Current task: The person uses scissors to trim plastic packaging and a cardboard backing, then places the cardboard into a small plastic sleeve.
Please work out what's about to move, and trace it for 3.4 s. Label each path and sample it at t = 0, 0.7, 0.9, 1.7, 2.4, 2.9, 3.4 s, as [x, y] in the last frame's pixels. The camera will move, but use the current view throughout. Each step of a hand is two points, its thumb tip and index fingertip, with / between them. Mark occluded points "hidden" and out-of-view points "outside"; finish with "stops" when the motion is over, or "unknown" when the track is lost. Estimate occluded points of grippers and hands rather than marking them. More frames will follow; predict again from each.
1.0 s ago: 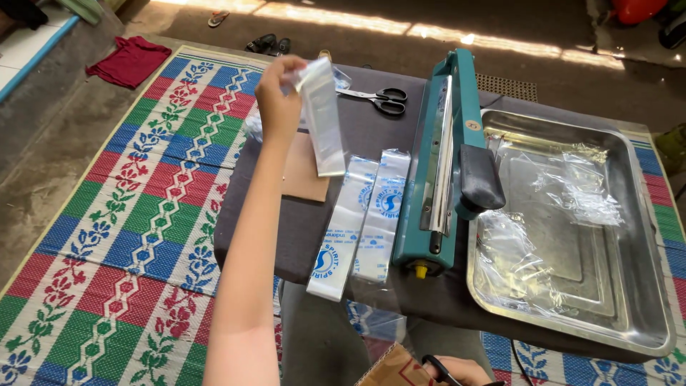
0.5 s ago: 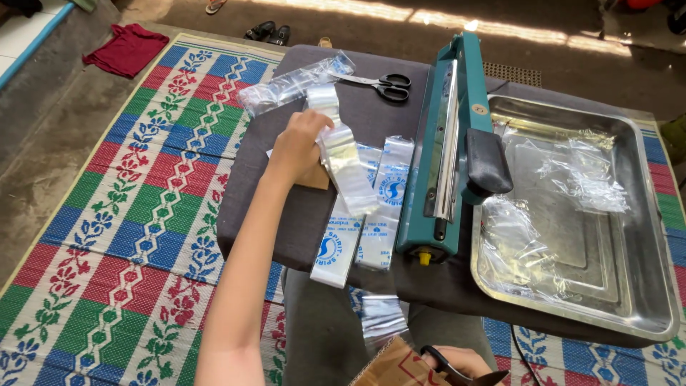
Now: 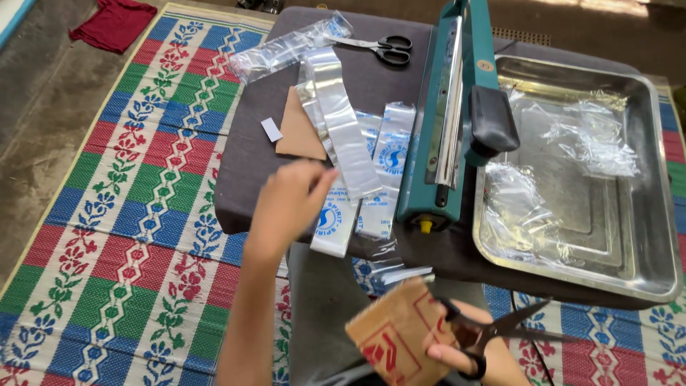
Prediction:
brown cardboard with red print: [400, 332] [405, 319] [401, 316] [411, 307] [414, 299] [414, 299] [418, 294]
large black-handled scissors: [491, 330] [495, 328] [511, 318] [473, 253] [475, 250] [513, 264] [480, 275]
transparent plastic strip: [394, 273] [401, 264] [396, 261] [401, 249] [402, 245] [402, 264] [394, 263]
left hand: [336, 174]/[317, 199] [416, 311]/[410, 304] [408, 306]/[404, 295] [420, 302]/[409, 286] [423, 296]/[414, 284] [420, 301]/[412, 288] [423, 301]/[415, 289]
right hand: [426, 349]/[426, 326] [455, 364]/[441, 301] [431, 332]/[442, 290] [413, 266]/[422, 251] [416, 259]/[423, 247] [437, 268]/[450, 260] [424, 277]/[430, 277]

